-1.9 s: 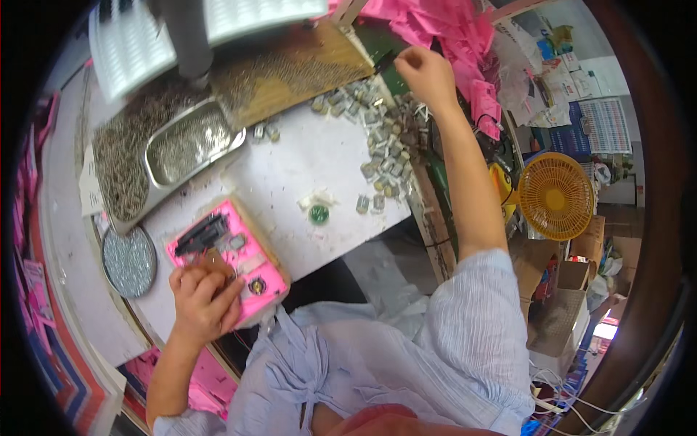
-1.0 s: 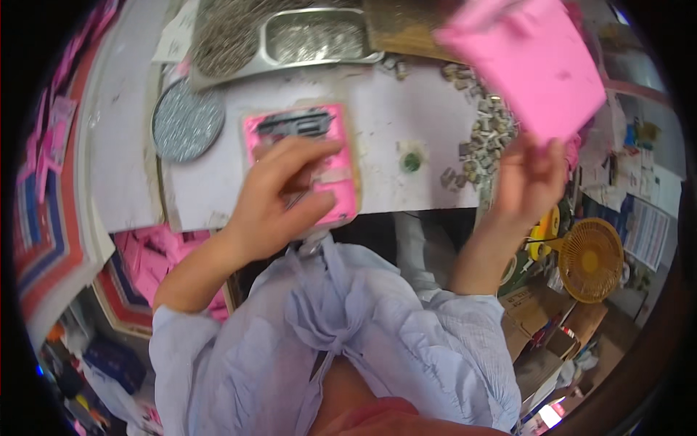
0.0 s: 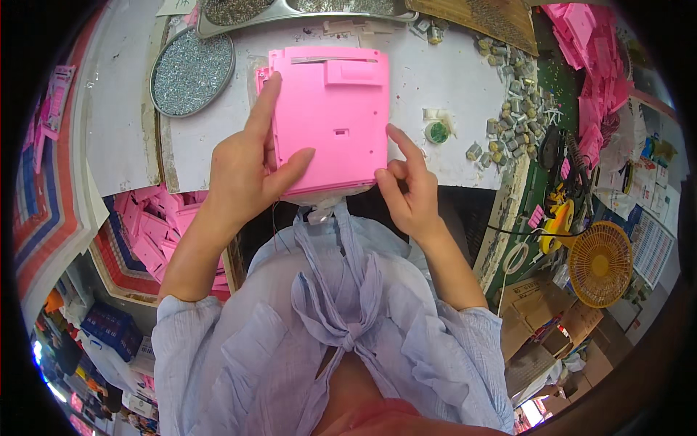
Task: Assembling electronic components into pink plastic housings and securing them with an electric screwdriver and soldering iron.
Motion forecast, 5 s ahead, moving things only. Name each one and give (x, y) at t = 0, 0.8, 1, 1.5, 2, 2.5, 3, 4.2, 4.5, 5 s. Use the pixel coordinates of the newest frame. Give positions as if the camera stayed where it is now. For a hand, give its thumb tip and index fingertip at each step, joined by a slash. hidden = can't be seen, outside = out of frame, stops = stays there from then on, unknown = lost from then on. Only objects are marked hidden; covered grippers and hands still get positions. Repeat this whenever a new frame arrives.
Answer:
left hand: (302, 151)/(270, 76) (284, 164)/(258, 112) (283, 164)/(259, 115) (277, 167)/(262, 128) (190, 97)/(184, 95) (208, 100)/(206, 99) (275, 88)/(261, 94) (252, 108)/(242, 103) (328, 158)/(331, 144) (319, 152)/(329, 132)
right hand: (377, 171)/(390, 127) (367, 177)/(364, 118) (369, 178)/(372, 117) (363, 179)/(362, 118) (364, 150)/(375, 132) (201, 57)/(212, 50) (353, 36)/(364, 36) (362, 123)/(360, 112) (362, 126)/(360, 109) (375, 85)/(372, 66)

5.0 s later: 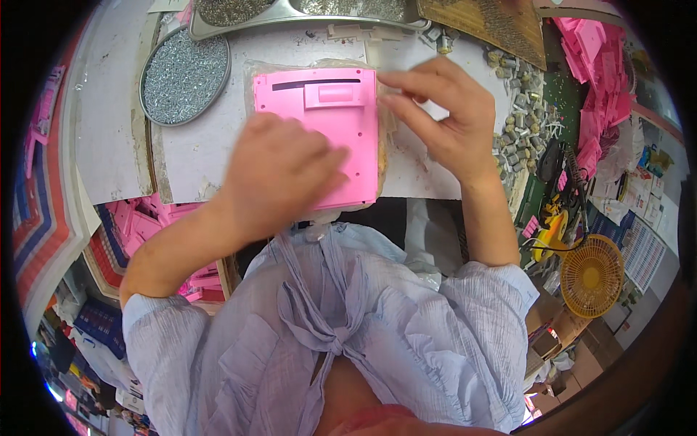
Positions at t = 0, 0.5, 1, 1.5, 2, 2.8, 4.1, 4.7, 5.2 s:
gray electric screwdriver: hidden hidden hidden hidden hidden (510, 264) (501, 287) (477, 284) (498, 220)
left hand: (320, 168)/(331, 148) (174, 92)/(168, 91) (169, 94)/(166, 91) (197, 99)/(191, 108) (312, 150)/(314, 137) (308, 153)/(300, 139) (313, 175)/(308, 168) (317, 167)/(316, 157) (318, 174)/(316, 164)
right hand: (383, 101)/(382, 81) (190, 72)/(195, 68) (191, 55)/(194, 53) (367, 84)/(366, 74) unknown

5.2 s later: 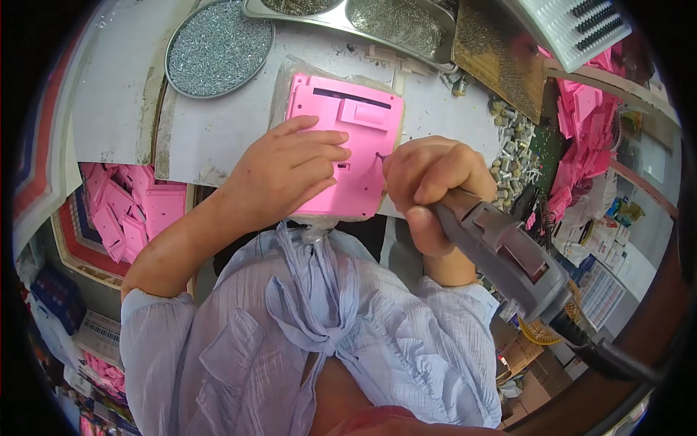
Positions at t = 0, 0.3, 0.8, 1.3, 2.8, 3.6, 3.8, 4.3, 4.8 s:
gray electric screwdriver: (499, 249) (559, 179) (574, 158) (521, 210) (480, 160) (392, 269) (385, 272) (423, 331) (407, 342)
left hand: (327, 182)/(329, 173) (326, 184)/(330, 173) (326, 183)/(331, 172) (313, 170)/(310, 159) (283, 132)/(284, 121) (231, 58)/(223, 58) (248, 85)/(235, 82) (285, 184)/(286, 178) (282, 201)/(296, 187)
right hand: (399, 207)/(422, 197) (493, 161)/(501, 137) (512, 143)/(517, 98) (463, 286)/(468, 182) (340, 136)/(354, 67) (258, 239)/(285, 213) (260, 234)/(281, 217) (350, 340)/(360, 264) (324, 342)/(340, 280)

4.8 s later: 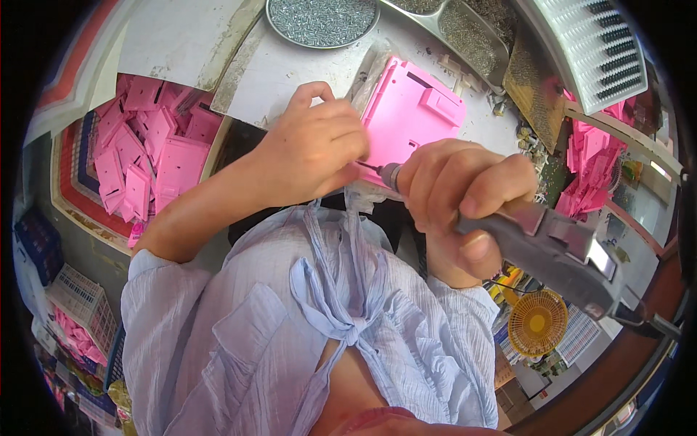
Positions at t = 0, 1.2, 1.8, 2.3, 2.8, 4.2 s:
pink plastic back cover: (407, 125) (407, 125) (401, 128) (135, 204) hidden hidden
gray electric screwdriver: (534, 245) (542, 187) (587, 257) (593, 205) (589, 170) (612, 165)
left hand: (347, 164)/(370, 151) (391, 149)/(420, 140) (420, 101)/(433, 79) (134, 211)/(144, 205) (422, 101)/(429, 92) unknown
right hand: (459, 259)/(472, 206) (527, 173)/(527, 157) (583, 251)/(586, 218) (585, 192)/(584, 163) (571, 141)/(572, 125) (602, 157)/(620, 165)

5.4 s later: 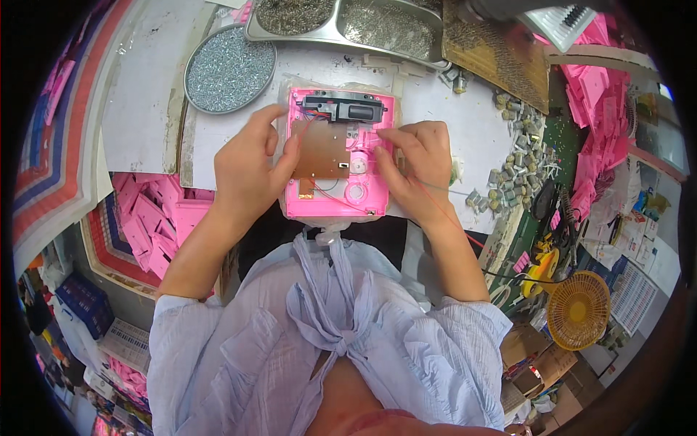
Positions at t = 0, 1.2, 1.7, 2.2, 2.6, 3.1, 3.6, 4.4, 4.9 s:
left hand: (285, 143)/(283, 112) (304, 151)/(318, 138) (311, 159)/(318, 150) (314, 162)/(322, 153) (310, 160)/(321, 151) (306, 164)/(316, 156) (341, 229)/(360, 211) (288, 253)/(292, 241) (293, 220)/(292, 212)
right hand: (377, 150)/(383, 135) (358, 143)/(363, 136) (359, 133)/(363, 138) (360, 135)/(364, 141) (358, 135)/(361, 137) (354, 140)/(363, 141) (348, 234)/(352, 230) (302, 220)/(304, 208) (526, 25)/(526, 25)

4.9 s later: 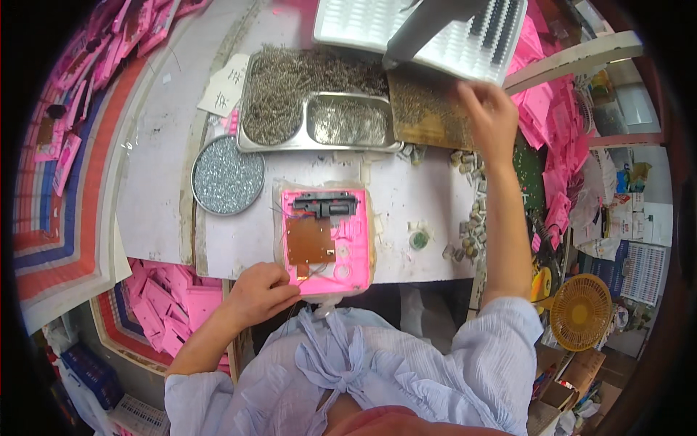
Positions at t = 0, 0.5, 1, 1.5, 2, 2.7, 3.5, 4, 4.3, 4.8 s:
small metal spring: hidden hidden hidden hidden hidden hidden hidden (352, 143) (288, 215) (283, 271)
left hand: (296, 299)/(294, 292) (296, 298)/(291, 293) (294, 298)/(292, 290) (295, 299)/(294, 290) (296, 300)/(296, 290) (290, 304)/(291, 293) (346, 128)/(342, 119) (350, 146)/(348, 136) (287, 214)/(289, 202) (286, 273)/(285, 262)
right hand: (454, 87)/(455, 86) outside (527, 107)/(531, 100) (354, 267)/(350, 260) (352, 272)/(348, 264) (395, 215)/(397, 206) (457, 217)/(459, 214) (407, 188)/(410, 177) (458, 223)/(460, 214) (419, 305)/(422, 297)

